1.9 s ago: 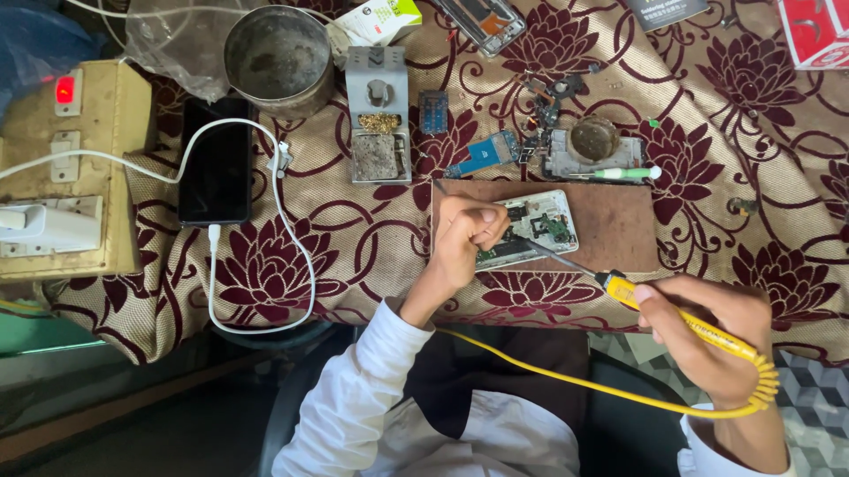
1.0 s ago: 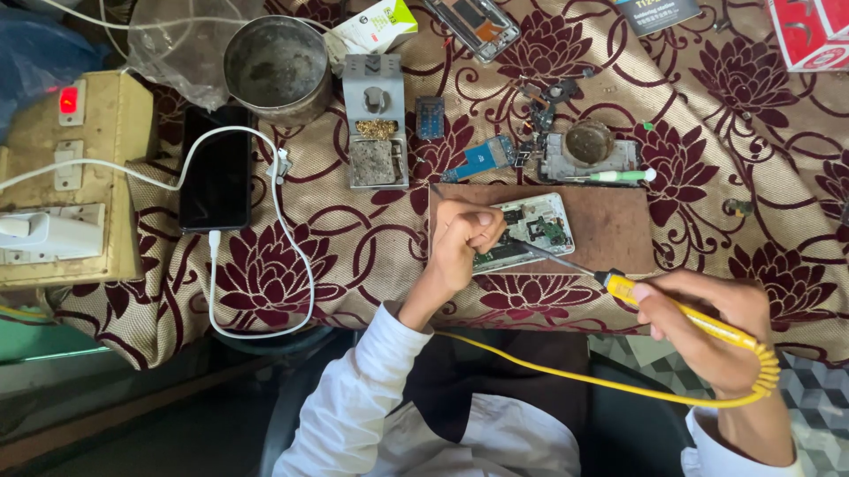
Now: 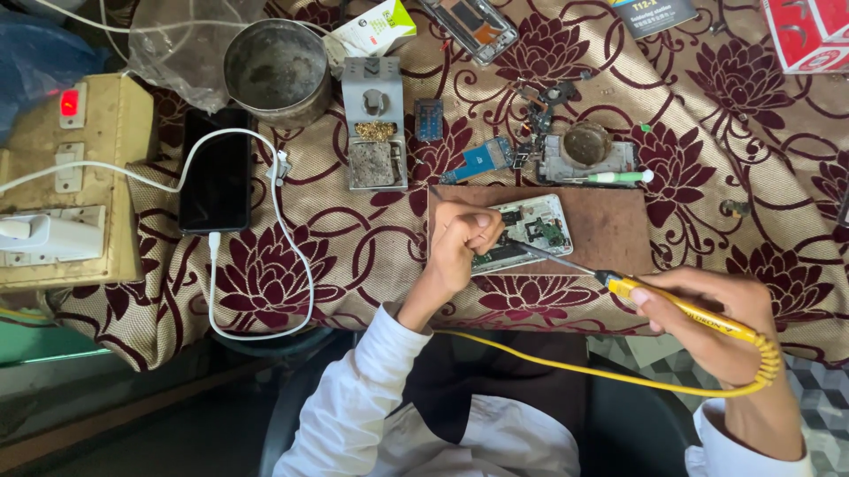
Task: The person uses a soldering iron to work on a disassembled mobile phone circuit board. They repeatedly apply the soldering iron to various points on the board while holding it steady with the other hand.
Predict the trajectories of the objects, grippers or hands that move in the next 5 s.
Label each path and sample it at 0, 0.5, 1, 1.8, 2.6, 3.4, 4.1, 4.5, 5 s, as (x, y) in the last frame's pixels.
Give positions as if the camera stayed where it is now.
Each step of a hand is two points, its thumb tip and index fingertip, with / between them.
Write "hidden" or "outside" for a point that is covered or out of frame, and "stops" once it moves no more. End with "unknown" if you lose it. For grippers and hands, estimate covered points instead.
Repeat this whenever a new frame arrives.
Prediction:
yellow soldering iron: (624, 288) (642, 286) (622, 286) (630, 278) (639, 268) (642, 266) (635, 282) (629, 286) (627, 286)
right hand: (642, 298)/(638, 286) (664, 292)/(661, 278) (644, 291)/(641, 281) (653, 286)/(647, 271) (665, 272)/(654, 270) (667, 266)/(657, 267) (661, 288)/(653, 279) (652, 292)/(646, 280) (651, 291)/(646, 284)

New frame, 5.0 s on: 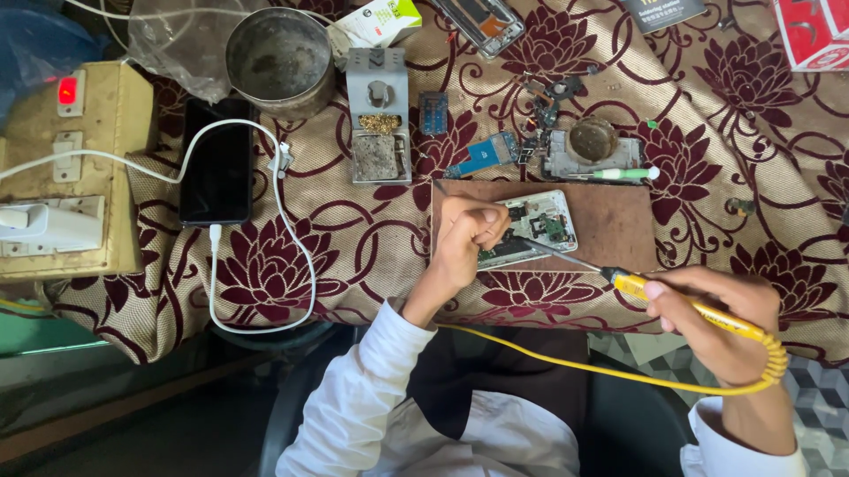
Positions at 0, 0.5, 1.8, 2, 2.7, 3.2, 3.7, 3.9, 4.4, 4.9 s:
yellow soldering iron: (631, 285) (645, 263) (659, 181) (675, 182) (623, 304) (615, 300) (617, 281) stops
right hand: (656, 290)/(650, 283) (676, 261)/(665, 277) (680, 182)/(675, 192) (695, 184)/(690, 192) (647, 305)/(648, 295) (636, 304)/(639, 293) (643, 286)/(638, 290) (633, 294)/(631, 288) (642, 274)/(645, 295) (632, 290)/(630, 285)

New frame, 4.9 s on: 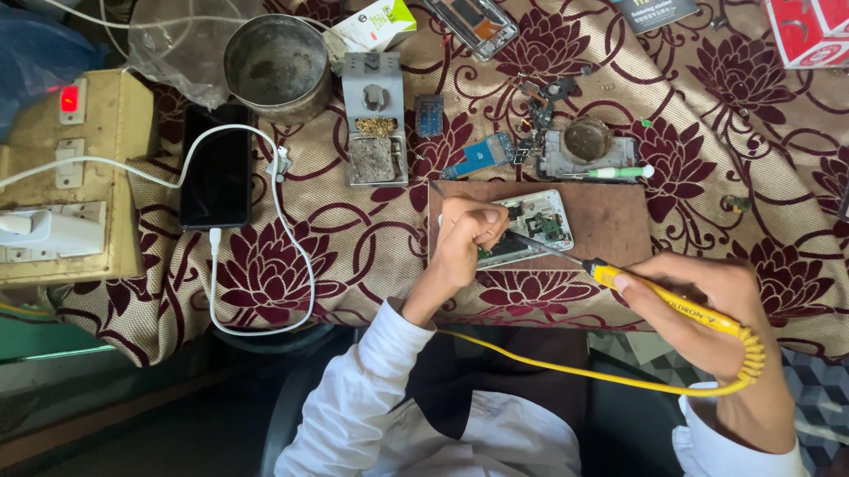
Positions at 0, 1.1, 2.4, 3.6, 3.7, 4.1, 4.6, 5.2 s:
right hand: (628, 288)/(625, 284) (629, 293)/(631, 296) (623, 294)/(626, 285) (641, 276)/(638, 268) (638, 275)/(636, 269) (641, 275)/(639, 282) (629, 281)/(628, 272) (636, 271)/(635, 277)

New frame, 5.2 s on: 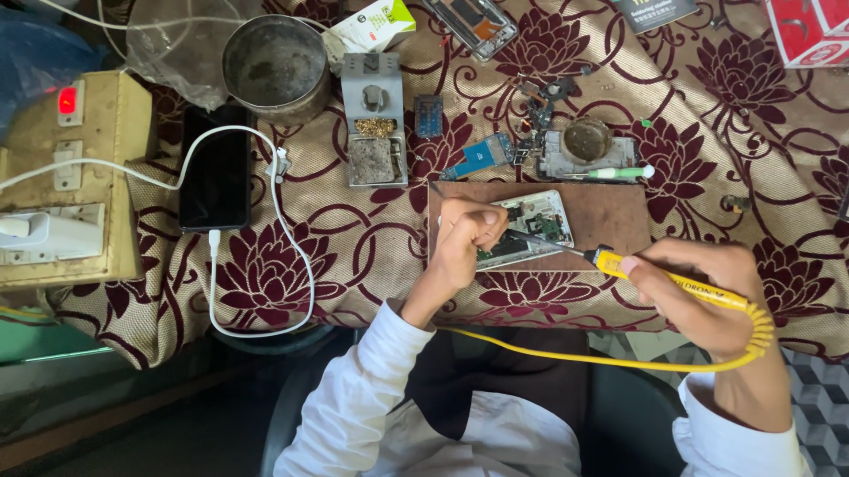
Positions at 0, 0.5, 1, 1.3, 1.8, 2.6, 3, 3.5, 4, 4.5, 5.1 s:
yellow soldering iron: (612, 262) (618, 253) (612, 255) (615, 253) (622, 250) (625, 248) (644, 243) (632, 250) (620, 255) stops
right hand: (636, 271)/(635, 276) (643, 252)/(639, 272) (632, 264)/(631, 262) (637, 254)/(639, 272) (648, 245)/(641, 267) (644, 260)/(638, 249) (668, 258)/(662, 232) (656, 258)/(650, 244) (645, 261)/(641, 247) unknown

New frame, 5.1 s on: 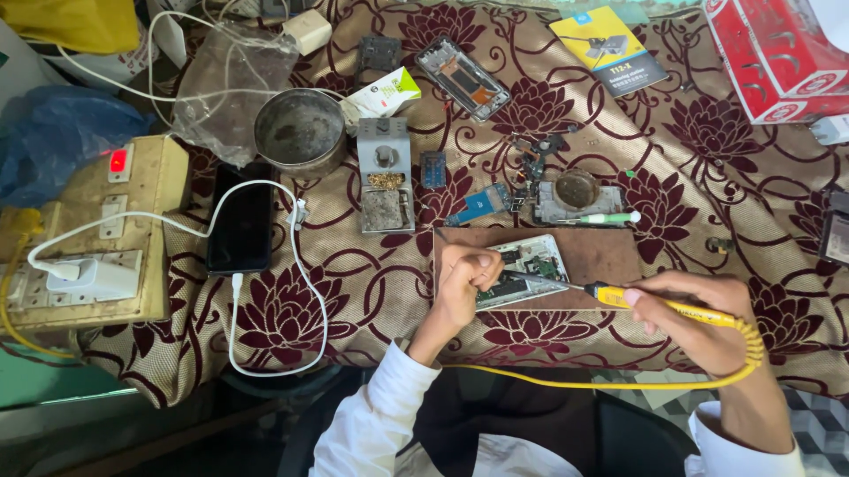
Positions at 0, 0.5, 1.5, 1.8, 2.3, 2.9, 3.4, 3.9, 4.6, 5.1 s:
yellow soldering iron: (612, 295) (615, 292) (610, 291) (608, 293) (607, 292) (604, 294) (600, 298) (588, 311) (581, 322) (539, 283)
right hand: (638, 302)/(630, 293) (639, 292)/(642, 310) (634, 293)/(637, 310) (631, 297)/(629, 304) (629, 296)/(633, 308) (625, 299)/(623, 300) (621, 304)/(619, 300) (602, 319)/(603, 318) (596, 334)/(598, 327) (544, 292)/(555, 266)

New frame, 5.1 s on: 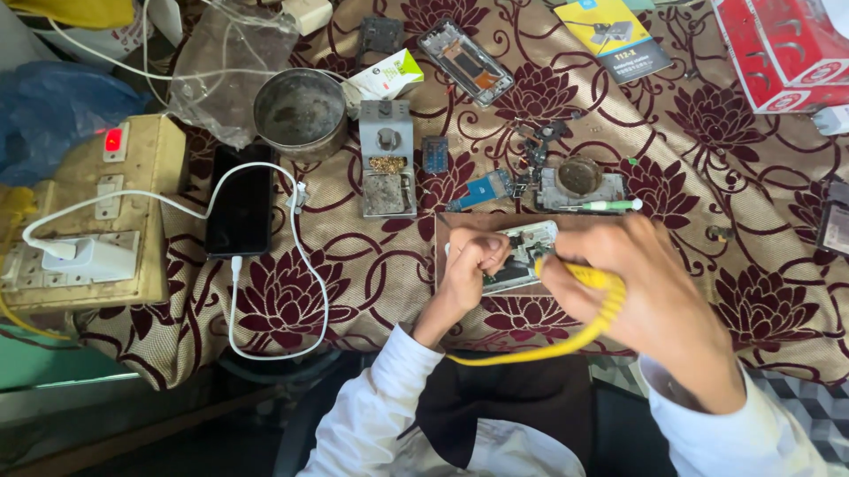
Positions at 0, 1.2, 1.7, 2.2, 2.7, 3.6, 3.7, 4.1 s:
yellow soldering iron: (547, 268) (565, 243) (621, 283) (617, 278) (613, 253) (603, 240) (603, 244) (611, 273)
right hand: (551, 276)/(563, 250) (568, 235)/(590, 229) (643, 282)/(643, 293) (638, 276)/(641, 296) (628, 245)/(638, 265) (618, 231)/(631, 254) (618, 237)/(633, 258) (630, 270)/(638, 288)

